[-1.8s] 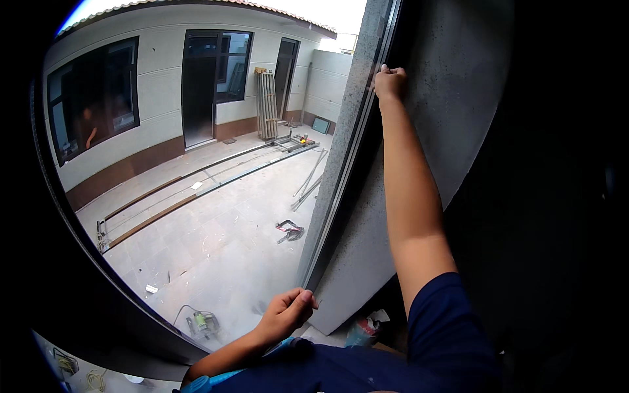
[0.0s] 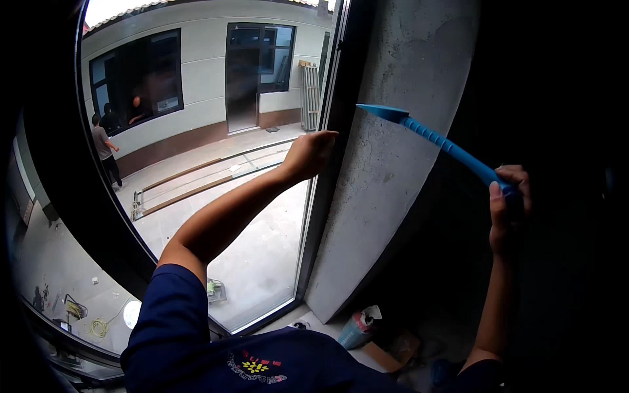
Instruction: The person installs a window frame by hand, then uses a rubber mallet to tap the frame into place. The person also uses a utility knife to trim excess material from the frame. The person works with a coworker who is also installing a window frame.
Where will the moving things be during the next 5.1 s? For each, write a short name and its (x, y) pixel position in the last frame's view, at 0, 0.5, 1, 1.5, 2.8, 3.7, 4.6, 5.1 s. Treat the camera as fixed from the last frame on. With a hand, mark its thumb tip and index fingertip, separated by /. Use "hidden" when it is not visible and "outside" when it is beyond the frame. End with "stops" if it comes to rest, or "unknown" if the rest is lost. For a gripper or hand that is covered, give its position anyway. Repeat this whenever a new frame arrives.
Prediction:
blue plastic glazing paddle: (442, 143) (310, 8) (286, 26) (287, 30) (284, 36) (285, 34) (290, 55) (338, 315)
left hand: (333, 139)/(336, 133) (341, 58)/(340, 54) (338, 60)/(343, 41) (336, 60)/(342, 41) (339, 70)/(343, 45) (348, 81)/(343, 48) (338, 164)/(336, 152) (274, 290)/(274, 301)
right hand: (501, 174)/(508, 160) outside (273, 28)/(256, 17) (256, 37)/(243, 29) (257, 38)/(249, 33) (255, 38)/(241, 33) (270, 43)/(263, 35) (359, 286)/(369, 287)

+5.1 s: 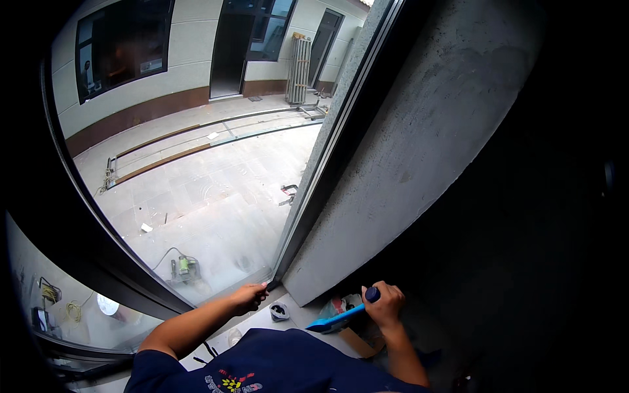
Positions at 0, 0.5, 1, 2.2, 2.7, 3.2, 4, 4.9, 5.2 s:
blue plastic glazing paddle: (342, 316) (338, 325) (320, 318) (269, 319) (254, 315) (253, 311) (254, 300) stops
handful of small black plastic spacers: hidden hidden (285, 364) (249, 334) stops
left hand: (266, 283)/(267, 294) (289, 339)/(293, 340) (283, 351)/(286, 347) (245, 331)/(250, 333) (238, 328)/(242, 331) (233, 323)/(237, 325) (238, 301)/(237, 301) stops
right hand: (365, 287)/(375, 290) (355, 301)/(362, 302) (331, 300)/(338, 296) (275, 312)/(278, 309) (252, 303)/(253, 300) (250, 299)/(251, 294) (264, 304)/(259, 304) (254, 296)/(250, 294) (259, 302)/(254, 300)

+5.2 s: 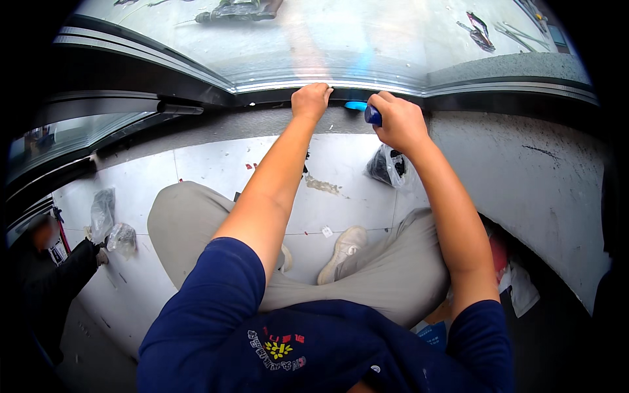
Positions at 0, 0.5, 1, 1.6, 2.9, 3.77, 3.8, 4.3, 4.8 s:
blue plastic glazing paddle: (364, 109) (375, 110) (365, 109) (367, 87) (359, 90) stops
single small black spacer: hidden hidden hidden hidden hidden (344, 116) (344, 116) (327, 87) (328, 86)
left hand: (332, 89)/(325, 90) (332, 87)/(320, 98) (333, 87)/(320, 98) (333, 88)/(321, 97) (331, 94)/(332, 97) (340, 118)/(336, 116) (340, 118)/(336, 116) (329, 87)/(330, 89) (333, 85)/(332, 88)
right hand: (381, 123)/(375, 110) (392, 149)/(386, 137) (381, 139)/(374, 129) (388, 97)/(385, 88) (378, 100)/(374, 91) stops

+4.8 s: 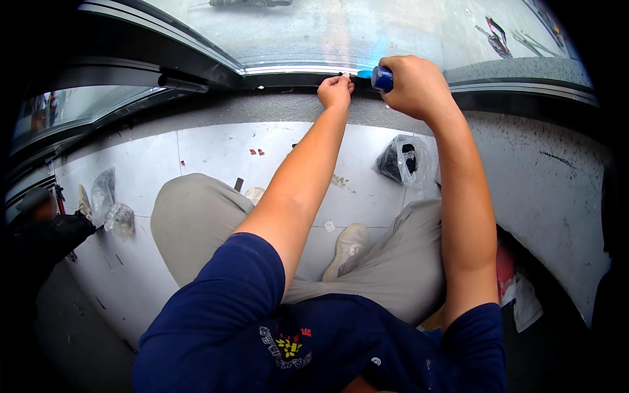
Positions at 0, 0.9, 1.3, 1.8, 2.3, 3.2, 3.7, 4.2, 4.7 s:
blue plastic glazing paddle: (374, 77) (375, 72) (379, 75) (376, 72) (375, 74) (376, 72) (373, 80) (366, 118) (383, 95)
left hand: (346, 73)/(345, 77) (347, 74)/(343, 76) (348, 76)/(346, 80) (348, 78)/(345, 81) (344, 76)/(343, 85) (347, 76)/(346, 82) (290, 82)/(289, 87) (158, 79)/(165, 81) (135, 64)/(141, 69)
right hand: (392, 87)/(389, 76) (395, 82)/(391, 71) (396, 80)/(394, 69) (396, 83)/(389, 71) (396, 85)/(390, 70) (397, 85)/(393, 74) (394, 92)/(387, 82) (387, 127)/(379, 115) (389, 110)/(389, 96)

